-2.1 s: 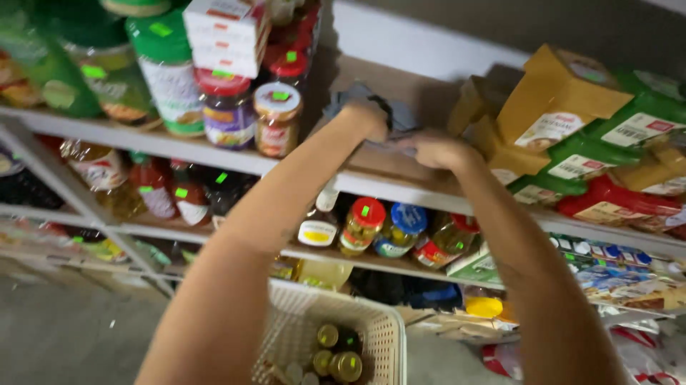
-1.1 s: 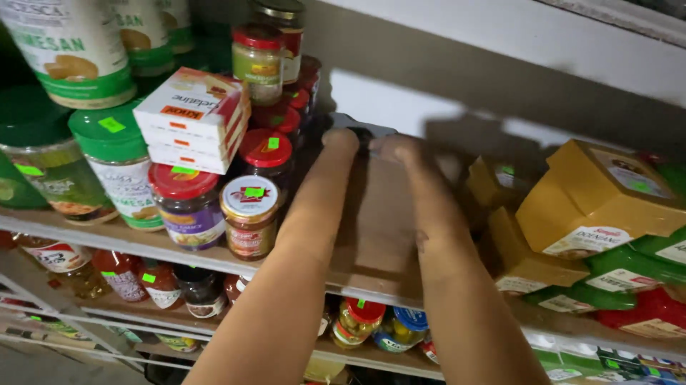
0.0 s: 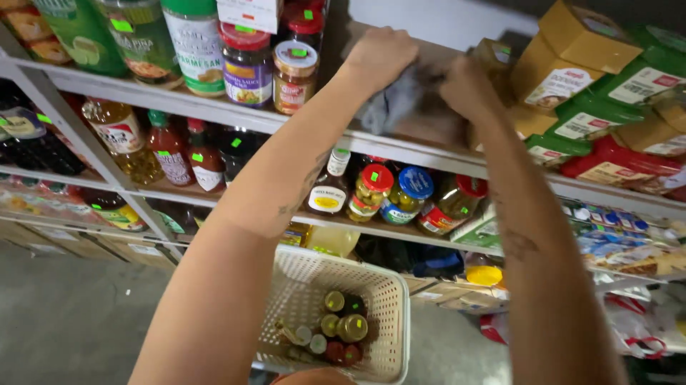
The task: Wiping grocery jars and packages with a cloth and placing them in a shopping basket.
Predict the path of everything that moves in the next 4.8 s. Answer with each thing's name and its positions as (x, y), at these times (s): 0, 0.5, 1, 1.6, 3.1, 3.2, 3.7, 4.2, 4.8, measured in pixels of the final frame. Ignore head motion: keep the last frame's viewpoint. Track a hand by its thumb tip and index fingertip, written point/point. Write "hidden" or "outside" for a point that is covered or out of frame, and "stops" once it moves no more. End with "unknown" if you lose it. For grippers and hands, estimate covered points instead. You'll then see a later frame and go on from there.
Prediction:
grey cloth: (390, 103) (481, 182) (329, 292) (317, 308) (341, 250) (347, 238) (366, 184) (385, 231) (350, 201)
green tteokbokki sauce pouch: hidden hidden hidden hidden (351, 215) (338, 240) (346, 235) (345, 209) (328, 247)
left hand: (394, 65)/(393, 64) (397, 213)/(421, 196) (319, 287)/(323, 272) (303, 296)/(304, 284) (314, 230)/(349, 225) (320, 231)/(358, 230) (326, 222)/(359, 217) (311, 197)/(352, 201) (283, 228)/(339, 206)
right hand: (428, 93)/(420, 89) (462, 187)/(462, 173) (335, 299)/(338, 277) (319, 299)/(320, 287) (307, 276)/(316, 241) (343, 231)/(359, 194) (343, 200)/(358, 164) (367, 225)/(380, 196) (327, 222)/(336, 197)

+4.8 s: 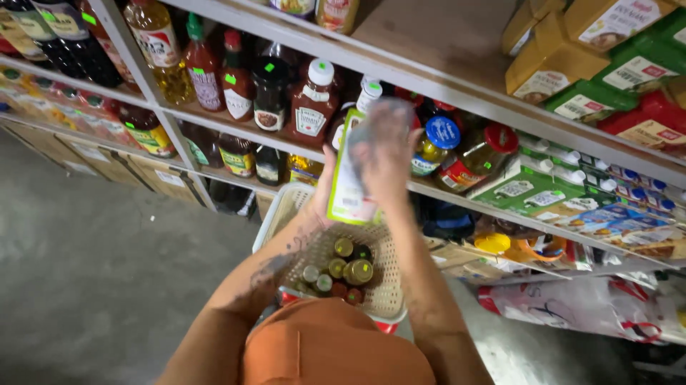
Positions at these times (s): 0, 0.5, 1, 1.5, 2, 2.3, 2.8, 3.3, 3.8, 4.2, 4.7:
grey cloth: (377, 134) (329, 170) (326, 169) (345, 171) (439, 164) (351, 144) (381, 125) (448, 156) (468, 16) (441, 11) (433, 8)
green tteokbokki sauce pouch: (354, 171) (372, 145) (367, 139) (362, 131) (374, 163) (387, 178) (352, 168) (427, 105) outside outside outside
left hand: (320, 147)/(367, 138) (313, 135)/(371, 132) (309, 158)/(331, 120) (351, 149)/(367, 132) (367, 149)/(369, 134) (359, 152)/(371, 139) (352, 155)/(364, 146) (409, 76)/(417, 72) outside outside outside
right hand: (355, 150)/(366, 129) (323, 172)/(318, 143) (322, 169)/(323, 136) (331, 174)/(356, 146) (423, 153)/(421, 153) (349, 148)/(385, 112) (368, 148)/(385, 121) (458, 122)/(470, 100) outside outside outside

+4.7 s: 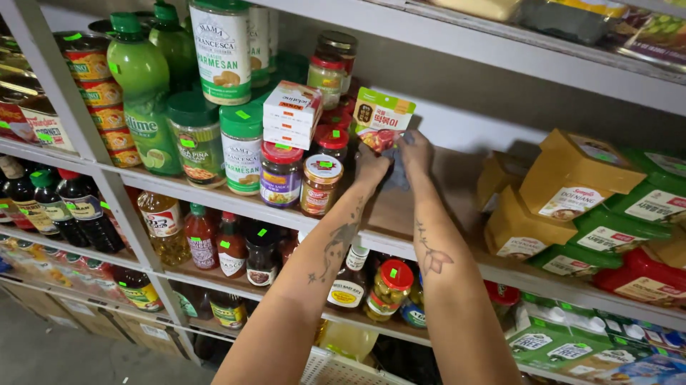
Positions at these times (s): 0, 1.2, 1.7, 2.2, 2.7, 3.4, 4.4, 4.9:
grey cloth: (397, 171) (422, 153) outside hidden hidden hidden (376, 335) (385, 289)
left hand: (391, 159)/(364, 143) (400, 158)/(378, 133) (348, 382)/(344, 371) outside outside outside (353, 363)/(368, 335) (348, 313)/(389, 326)
right hand: (395, 136)/(401, 134) (435, 132)/(459, 129) (358, 376)/(364, 368) outside outside outside (353, 353)/(368, 318) (371, 307)/(383, 276)

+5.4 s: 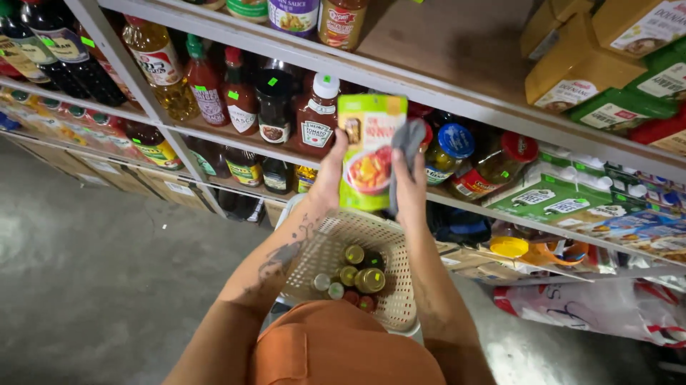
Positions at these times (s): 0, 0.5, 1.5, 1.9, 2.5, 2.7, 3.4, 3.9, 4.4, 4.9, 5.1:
grey cloth: (406, 148) (374, 159) (378, 143) (386, 164) (380, 169) (387, 156) (447, 199) (468, 30) (429, 6) (433, 15) (438, 6)
green tteokbokki sauce pouch: (369, 152) (389, 132) (354, 194) (371, 145) (391, 150) (361, 198) (386, 151) outside outside outside outside
left hand: (342, 132)/(384, 146) (342, 182)/(367, 151) (324, 181)/(339, 164) (368, 175)/(370, 150) (356, 159)/(384, 162) (362, 175)/(379, 160) (367, 126)/(387, 126) outside (421, 1)/outside (415, 10)/outside (421, 11)/outside
right hand: (391, 153)/(411, 127) (350, 186)/(372, 152) (341, 173)/(344, 142) (364, 183)/(395, 154) (380, 176)/(398, 158) (360, 166)/(373, 132) (460, 162)/(458, 144) outside outside outside outside

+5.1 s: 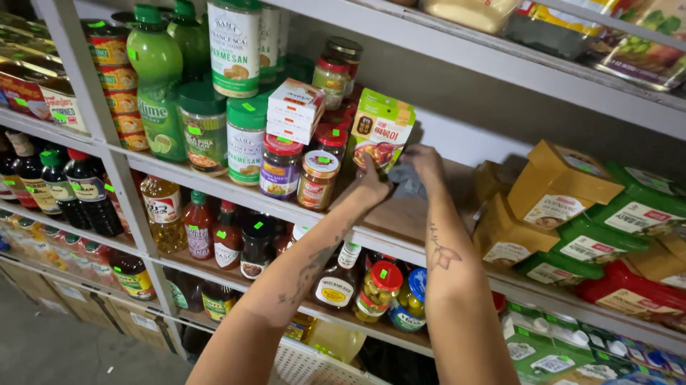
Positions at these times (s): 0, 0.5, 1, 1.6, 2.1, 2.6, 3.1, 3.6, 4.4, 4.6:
grey cloth: (406, 180) (402, 179) (410, 193) (405, 197) (445, 215) outside outside outside (384, 348) (339, 359)
green tteokbokki sauce pouch: (381, 133) (380, 137) (383, 142) (384, 142) (381, 186) stops
pair of white-lidded glass jars with yellow labels: outside outside outside outside outside outside outside outside (331, 370) (331, 364)
left hand: (392, 186)/(362, 153) (398, 193)/(365, 161) (393, 191)/(357, 161) (393, 194)/(363, 161) (421, 221)/(411, 172) outside outside outside (319, 368)/(322, 362) (326, 353)/(331, 349)
right hand: (405, 159)/(404, 150) (399, 160)/(399, 152) (405, 170)/(402, 165) (396, 174)/(400, 170) (453, 178)/(451, 175) outside outside outside (380, 353)/(380, 347) (313, 378)/(326, 342)

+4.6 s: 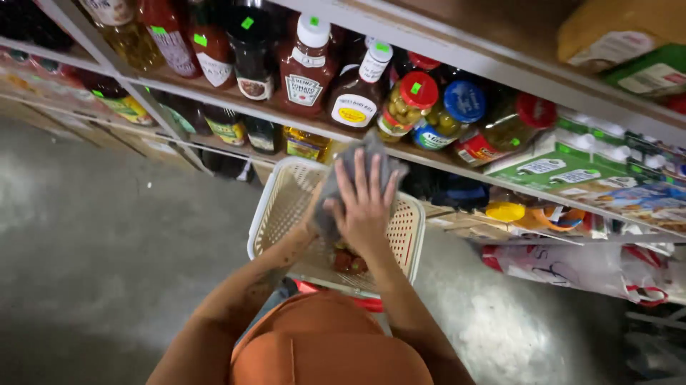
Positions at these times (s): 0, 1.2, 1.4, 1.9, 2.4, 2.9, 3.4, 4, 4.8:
grey cloth: (356, 182) (350, 184) (369, 153) (378, 164) (438, 159) (361, 122) (359, 144) (366, 144) (391, 204)
pair of white-lidded glass jars with yellow labels: (340, 182) (349, 155) (347, 161) (350, 163) (342, 187) (338, 183) (337, 180) (348, 189) (362, 178)
left hand: (338, 177)/(341, 173) (350, 144)/(340, 135) (330, 136)/(331, 125) (343, 147)/(343, 125) (305, 138)/(362, 143) (312, 134)/(356, 139) (315, 135)/(361, 132) (337, 151)/(367, 152) (357, 169)/(353, 143)
right hand: (329, 200)/(341, 165) (383, 144)/(406, 110) (357, 171)/(385, 139) (357, 189)/(391, 156) (471, 152)/(474, 146) (365, 152)/(368, 120) (372, 158)/(376, 128) (374, 162)/(377, 128) (407, 171)/(409, 152)

